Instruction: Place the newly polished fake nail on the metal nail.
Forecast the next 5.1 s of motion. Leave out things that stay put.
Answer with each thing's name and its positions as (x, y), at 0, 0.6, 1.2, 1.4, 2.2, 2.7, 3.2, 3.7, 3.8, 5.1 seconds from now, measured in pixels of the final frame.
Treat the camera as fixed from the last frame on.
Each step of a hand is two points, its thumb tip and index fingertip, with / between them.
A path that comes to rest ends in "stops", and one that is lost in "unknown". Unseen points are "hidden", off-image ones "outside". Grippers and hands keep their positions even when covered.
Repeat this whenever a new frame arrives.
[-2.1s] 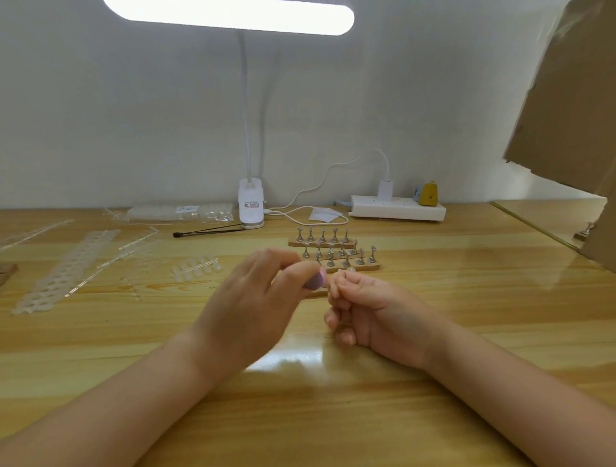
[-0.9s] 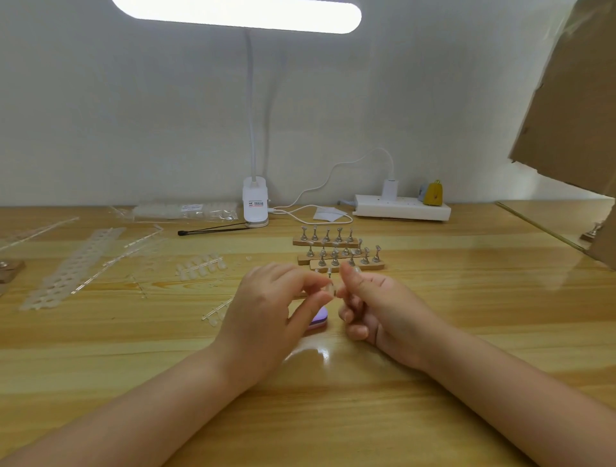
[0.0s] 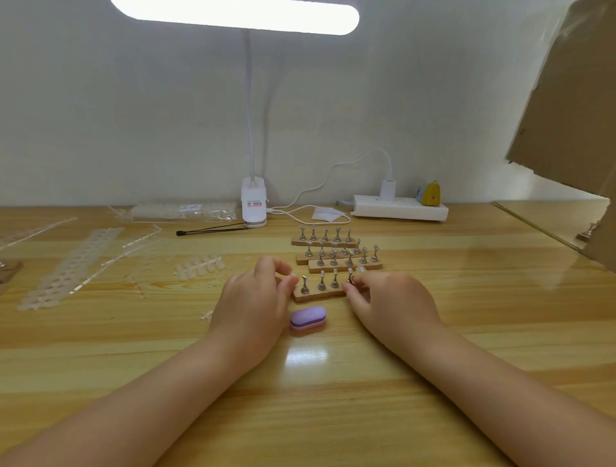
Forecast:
small metal nail stand: (350, 278) (349, 282) (331, 281) (328, 286) (329, 287) hidden hidden hidden hidden (342, 274)
clear fake nail: hidden hidden (324, 276) (323, 279) (324, 283) hidden hidden hidden hidden (340, 266)
left hand: (289, 268)/(287, 266) (297, 270)/(291, 266) (318, 279)/(313, 273) (319, 284)/(313, 275) (326, 288)/(321, 283) (330, 283)/(325, 289) (329, 299)/(329, 307) (334, 302)/(328, 306) (335, 299)/(327, 302) (290, 265)/(300, 282)
right hand: (343, 275)/(350, 288) (347, 274)/(346, 278) (330, 289)/(328, 285) (326, 294)/(321, 287) (329, 298)/(322, 289) (329, 291)/(326, 282) (337, 302)/(327, 296) (337, 304)/(330, 298) (336, 299)/(328, 293) (340, 278)/(338, 276)

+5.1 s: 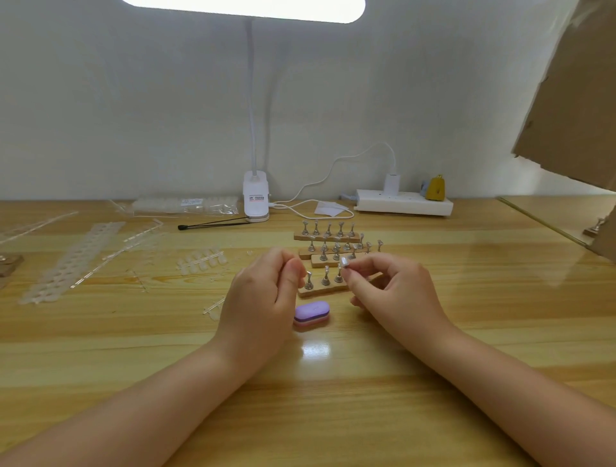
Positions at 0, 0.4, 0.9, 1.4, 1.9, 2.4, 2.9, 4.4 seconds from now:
purple and pink nail buffer: (312, 314) (312, 314) (312, 314) (312, 314) (312, 314) (312, 314) (312, 314) (323, 280)
clear plastic nail strip: (214, 307) (214, 307) (214, 307) (225, 300) (241, 290) hidden hidden hidden
clear fake nail: hidden hidden hidden hidden (241, 299) (278, 291) (324, 282) (340, 274)
left hand: (294, 259)/(304, 277) (306, 263)/(301, 297) (326, 284)/(310, 295) (240, 295)/(221, 291) (234, 310)/(231, 283) (259, 256)/(258, 259) (322, 274)/(324, 272) (320, 288)/(331, 267)
right hand: (344, 273)/(342, 271) (346, 271)/(343, 272) (351, 274)/(346, 276) (356, 279)/(354, 288) (354, 280)/(355, 292) (343, 281)/(345, 292) (327, 281)/(327, 287) (338, 275)/(337, 281)

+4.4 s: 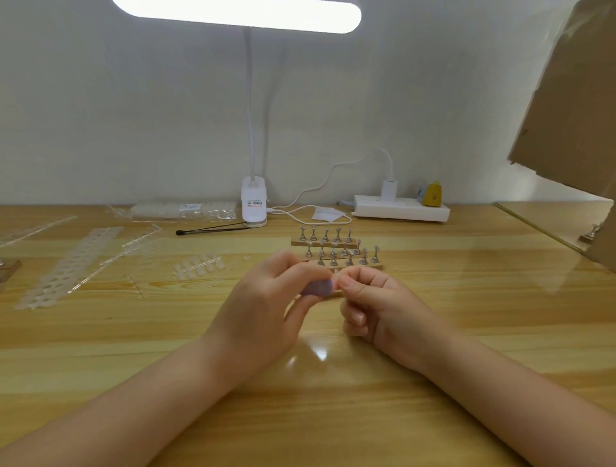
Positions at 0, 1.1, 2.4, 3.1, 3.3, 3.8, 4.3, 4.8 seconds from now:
purple and pink nail buffer: (319, 287) (316, 276) (341, 307) (342, 311) (316, 285) (331, 301) (325, 296) (334, 299)
left hand: (316, 294)/(327, 273) (321, 277)/(321, 260) (324, 297)/(343, 288) (333, 300)/(361, 298) (303, 282)/(325, 273) (328, 300)/(355, 295) (312, 292)/(336, 280) (326, 299)/(355, 291)
right hand: (334, 281)/(333, 288) (332, 290)/(339, 297) (324, 289)/(334, 309) (325, 286)/(318, 306) (332, 277)/(336, 296) (325, 285)/(319, 304) (331, 284)/(333, 307) (324, 286)/(320, 305)

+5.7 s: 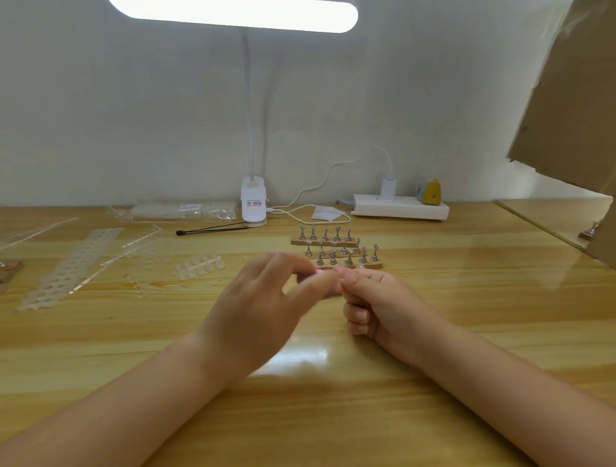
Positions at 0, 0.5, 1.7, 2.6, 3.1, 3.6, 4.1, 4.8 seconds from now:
purple and pink nail buffer: (316, 280) (321, 283) (340, 301) (305, 278) (343, 307) (313, 273) (345, 308) (341, 306)
left hand: (310, 283)/(330, 268) (322, 295)/(341, 285) (318, 287)/(340, 278) (297, 278)/(317, 268) (333, 301)/(360, 299) (299, 279)/(316, 259) (336, 300)/(363, 302) (335, 301)/(360, 301)
right hand: (333, 271)/(332, 291) (329, 271)/(328, 294) (326, 279)/(323, 300) (329, 272)/(337, 297) (323, 280)/(311, 302) (327, 276)/(339, 301) (321, 284)/(316, 310) (323, 280)/(310, 306)

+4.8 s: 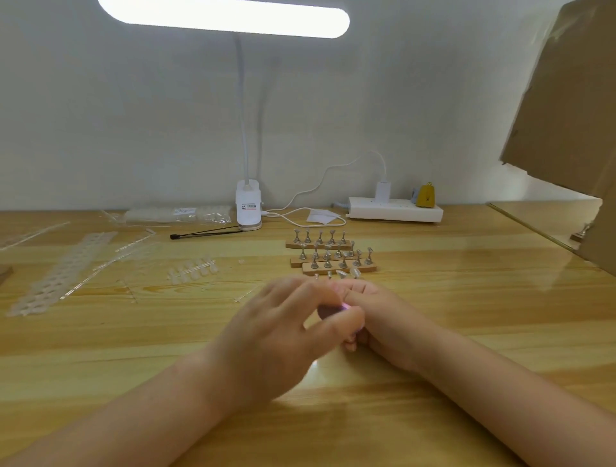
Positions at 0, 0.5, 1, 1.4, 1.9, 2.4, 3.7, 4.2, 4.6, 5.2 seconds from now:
purple and pink nail buffer: (333, 310) (319, 298) (298, 273) (313, 286) (293, 321) (310, 324) (342, 308) (309, 283) (336, 300) (322, 287)
clear fake nail: hidden hidden (326, 283) (324, 287) (321, 286) (316, 293) hidden (327, 285) (328, 282) (330, 279)
left hand: (328, 305)/(352, 305) (305, 298)/(327, 281) (306, 280)/(305, 262) (318, 292)/(312, 268) (319, 306)/(308, 291) (321, 301)/(311, 296) (323, 314)/(338, 289) (314, 281)/(315, 264) (327, 304)/(341, 285) (323, 288)/(328, 266)
right hand: (316, 284)/(303, 310) (318, 285)/(304, 300) (320, 279)/(329, 300) (317, 285)/(328, 309) (322, 283)/(325, 303) (313, 288)/(317, 307) (318, 293)/(316, 302) (325, 282)/(329, 304) (317, 287)/(307, 302) (322, 273)/(312, 290)

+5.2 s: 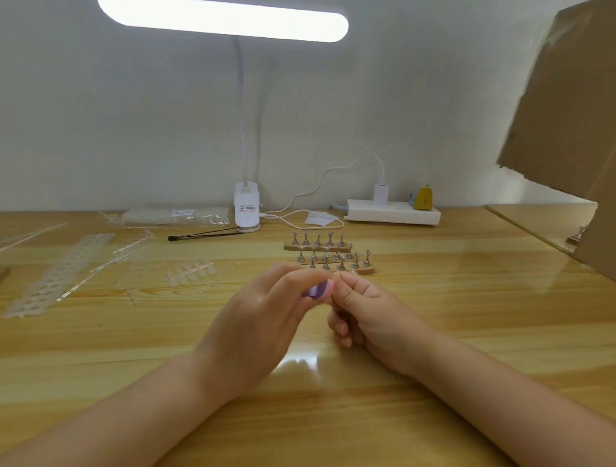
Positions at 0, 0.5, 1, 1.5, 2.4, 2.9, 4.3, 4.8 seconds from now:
purple and pink nail buffer: (321, 290) (317, 289) (330, 308) (295, 281) (316, 294) (315, 292) (329, 294) (297, 306)
left hand: (322, 290)/(327, 268) (317, 292)/(330, 274) (326, 302)/(346, 300) (297, 281)/(312, 274) (313, 294)/(335, 288) (309, 284)/(316, 273) (324, 289)/(332, 277) (300, 306)/(297, 297)
right hand: (320, 276)/(310, 292) (330, 272)/(322, 295) (319, 281)/(307, 304) (323, 281)/(325, 306) (318, 284)/(312, 304) (322, 282)/(321, 303) (318, 286)/(308, 299) (333, 268)/(331, 289)

